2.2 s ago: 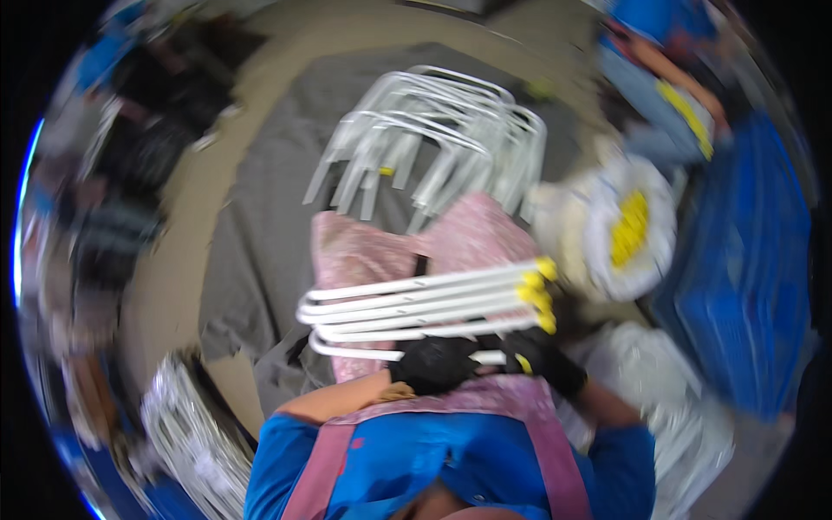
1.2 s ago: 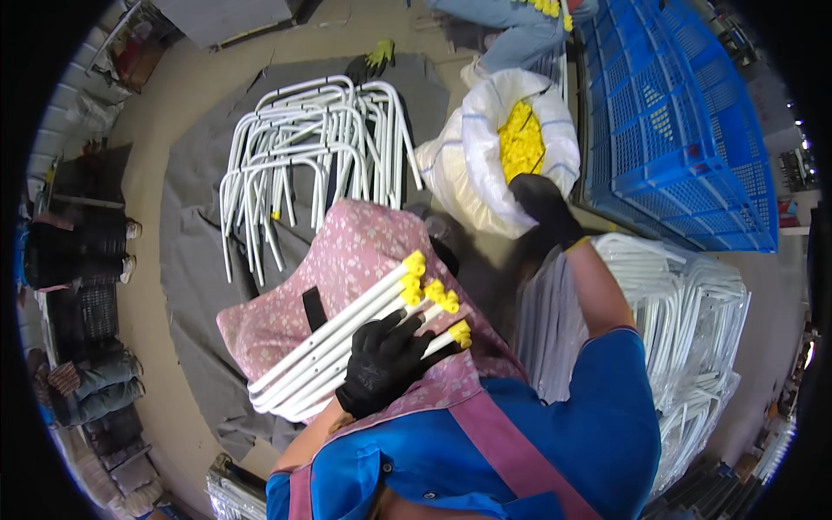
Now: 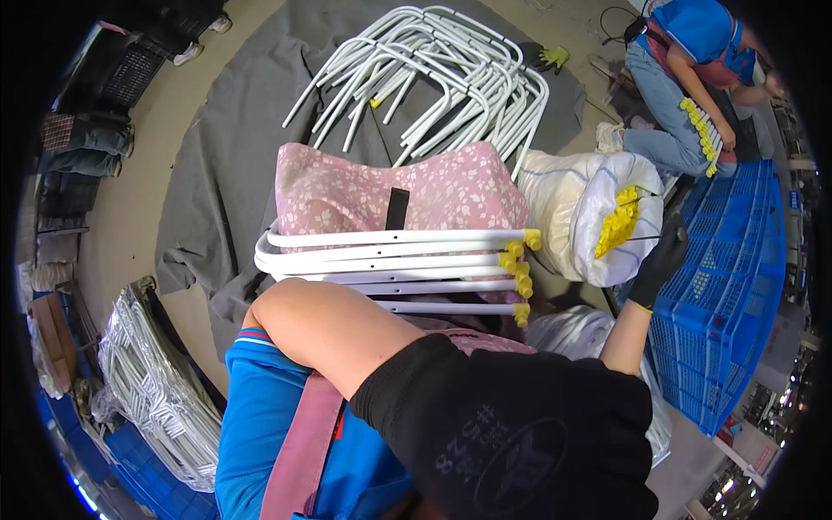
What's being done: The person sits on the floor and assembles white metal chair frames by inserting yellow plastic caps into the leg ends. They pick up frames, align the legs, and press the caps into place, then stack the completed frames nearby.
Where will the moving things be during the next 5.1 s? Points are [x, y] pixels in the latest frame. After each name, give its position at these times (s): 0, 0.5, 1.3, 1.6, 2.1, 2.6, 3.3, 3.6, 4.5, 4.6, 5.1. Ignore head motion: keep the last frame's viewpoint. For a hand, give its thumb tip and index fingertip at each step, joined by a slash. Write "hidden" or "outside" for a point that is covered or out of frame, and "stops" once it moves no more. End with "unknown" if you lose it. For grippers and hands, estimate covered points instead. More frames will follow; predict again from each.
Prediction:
bundle of white tube frames with yellow caps: [397, 270] [412, 265] [462, 263] [458, 259] [455, 260] [456, 262] [428, 265] [422, 256] [419, 258] stops
thin metal rod tool: [645, 238] [587, 259] hidden hidden hidden hidden hidden hidden hidden hidden hidden
left hand: outside/[655, 514] [480, 234]/[487, 209] [496, 235]/[487, 225] [494, 232]/[487, 223] [492, 231]/[484, 223] [494, 232]/[489, 225] [500, 241]/[497, 231] [499, 240]/[496, 231] [498, 241]/[497, 230] [499, 241]/[498, 230] [501, 248]/[497, 232]
right hand: [671, 223]/[672, 215] [672, 307]/[634, 331] [582, 295]/[561, 303] [558, 250]/[537, 267] [579, 257]/[551, 269] [584, 261]/[549, 277] [620, 479]/[640, 428] outside/[579, 498] [566, 511]/[585, 487] [575, 506]/[593, 486] [561, 266]/[567, 251]

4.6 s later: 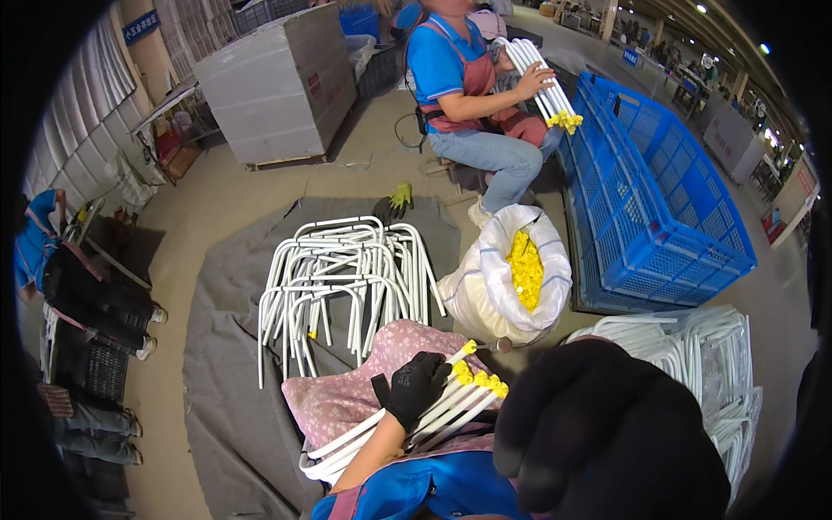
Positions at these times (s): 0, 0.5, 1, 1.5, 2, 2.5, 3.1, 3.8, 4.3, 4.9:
thin metal rod tool: hidden hidden hidden hidden hidden [516, 312] [487, 359] hidden hidden hidden
left hand: [448, 368]/[443, 362] [454, 370]/[445, 363] [472, 357]/[465, 356] [471, 364]/[461, 362] [471, 362]/[462, 359] [466, 363]/[463, 355] [450, 374]/[451, 362] [454, 375]/[454, 362] stops
right hand: [548, 478]/[511, 459] [479, 352]/[476, 340] [498, 342]/[506, 363] [482, 358]/[501, 366] [486, 344]/[498, 357] [564, 286]/[549, 299] [554, 368]/[547, 377] [471, 312]/[482, 329] [485, 361]/[486, 370] [490, 372]/[503, 384]

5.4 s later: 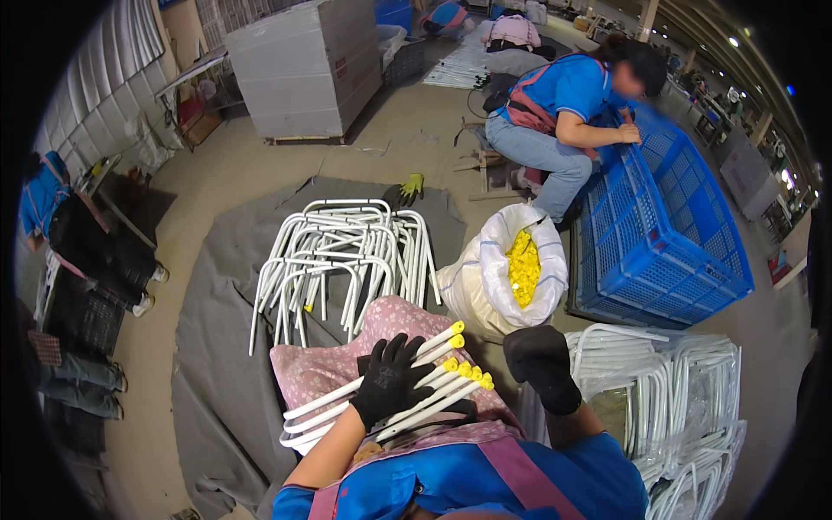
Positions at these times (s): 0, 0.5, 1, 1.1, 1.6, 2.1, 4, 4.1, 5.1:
left hand: [427, 390]/[429, 368] [436, 361]/[437, 343] [437, 358]/[440, 342] [437, 359]/[439, 344] [439, 358]/[440, 344] [439, 360]/[441, 343] [448, 380]/[450, 366] [449, 380]/[450, 366] [447, 375]/[450, 358]
right hand: [513, 364]/[526, 373] [520, 368]/[523, 374] [506, 362]/[506, 374] [486, 343]/[490, 362] [492, 333]/[499, 355] [478, 340]/[485, 362] [489, 323]/[488, 339] [508, 327]/[505, 349] [508, 373]/[503, 382]

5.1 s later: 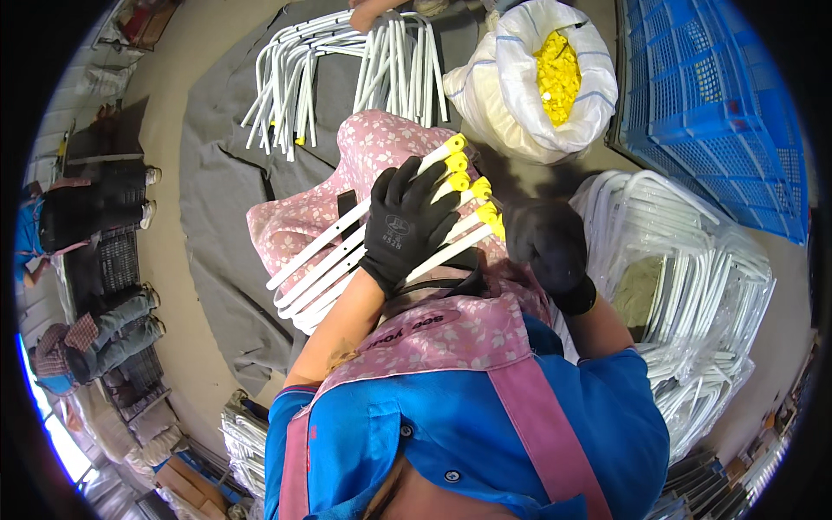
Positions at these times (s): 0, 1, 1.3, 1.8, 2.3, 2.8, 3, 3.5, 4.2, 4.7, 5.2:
thin metal rod tool: hidden [534, 236] [510, 224] [503, 206] [503, 210] [503, 213] [506, 214] [502, 211] [495, 254] [512, 236] [531, 247]
left hand: [450, 217]/[453, 195] [464, 221]/[460, 201] [463, 222]/[460, 203] [471, 227]/[469, 208] [483, 238]/[482, 208] [479, 229]/[479, 198] [475, 227]/[476, 196] [473, 217]/[467, 200] [477, 216]/[474, 193] [482, 214]/[483, 190] [489, 242]/[493, 209]
right hand: [528, 243]/[520, 250] [571, 312]/[573, 308] [530, 284]/[529, 278] [514, 211]/[524, 224] [532, 275]/[527, 255] [525, 251]/[518, 242] [533, 253]/[517, 235] [519, 243]/[514, 229] [524, 310]/[532, 292] [561, 301]/[546, 268] [572, 284]/[566, 259]

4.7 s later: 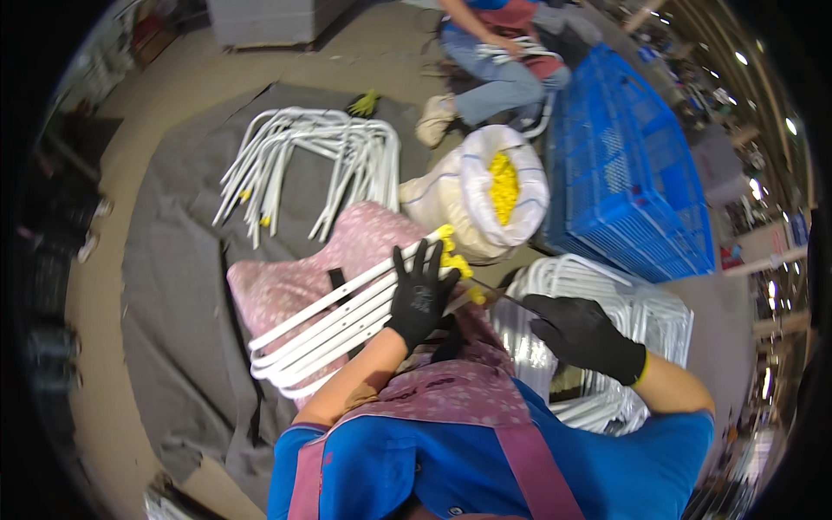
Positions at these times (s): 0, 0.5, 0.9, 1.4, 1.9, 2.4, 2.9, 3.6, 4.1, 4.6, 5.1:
thin metal rod tool: [497, 291] [508, 299] [508, 295] [500, 289] [499, 290] [501, 287] [461, 244] [478, 270] [479, 272] [494, 273] [512, 276]
left hand: [452, 291]/[454, 272] [460, 313]/[461, 288] [446, 292]/[446, 268] [445, 287]/[446, 266] [444, 289]/[444, 267] [445, 291]/[445, 269] [449, 284]/[446, 267] [462, 306]/[453, 277] [456, 297]/[453, 271] [445, 289]/[442, 268] [441, 287]/[442, 268]
right hand: [537, 330]/[523, 310] [543, 317]/[533, 304] [541, 315]/[534, 301] [539, 311]/[531, 295] [538, 315]/[529, 300] [539, 307]/[530, 293] [477, 258]/[474, 252] [498, 278]/[491, 270] [501, 269]/[493, 274] [620, 289]/[595, 303] [553, 326]/[546, 326]

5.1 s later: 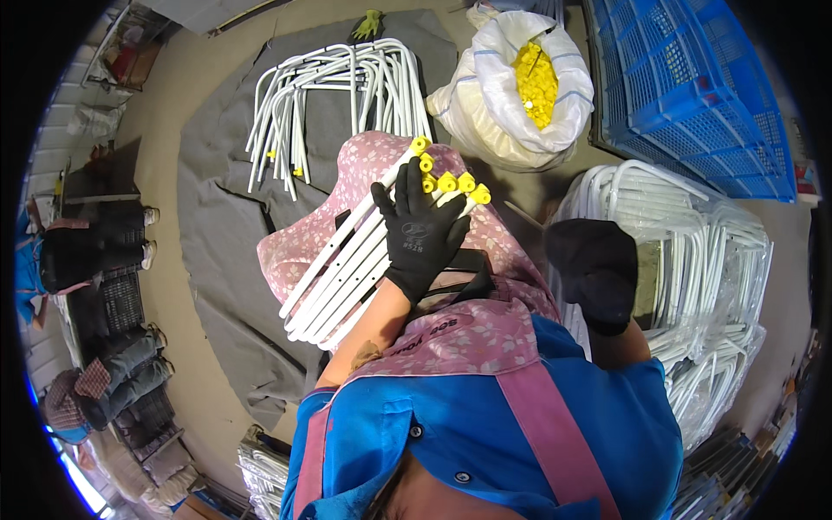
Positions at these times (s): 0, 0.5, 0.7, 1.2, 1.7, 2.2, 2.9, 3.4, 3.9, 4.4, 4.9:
bundle of white tube frames with yellow caps: [370, 253] [375, 248] [373, 247] [371, 250] [371, 254] [371, 250] [360, 252] [357, 276] [368, 285] [370, 283] [328, 300]
thin metal rod tool: [526, 216] [515, 206] hidden hidden hidden [536, 113] stops
left hand: [465, 220]/[462, 196] [459, 227]/[457, 200] [458, 226]/[457, 200] [462, 224]/[458, 201] [465, 228]/[462, 201] [468, 228]/[461, 200] [472, 230]/[466, 200] [382, 294]/[369, 277] [358, 332]/[344, 308] [311, 343]/[310, 318] [248, 358]/[234, 308]
right hand: [572, 299]/[571, 289] [552, 269]/[559, 266] [513, 250]/[522, 255] [513, 270]/[514, 270] [496, 109]/[512, 98] [467, 152]/[472, 128] [393, 226]/[371, 187] [399, 234]/[370, 201] [369, 272]/[361, 253] [367, 304]/[344, 298] [366, 331]/[318, 308]

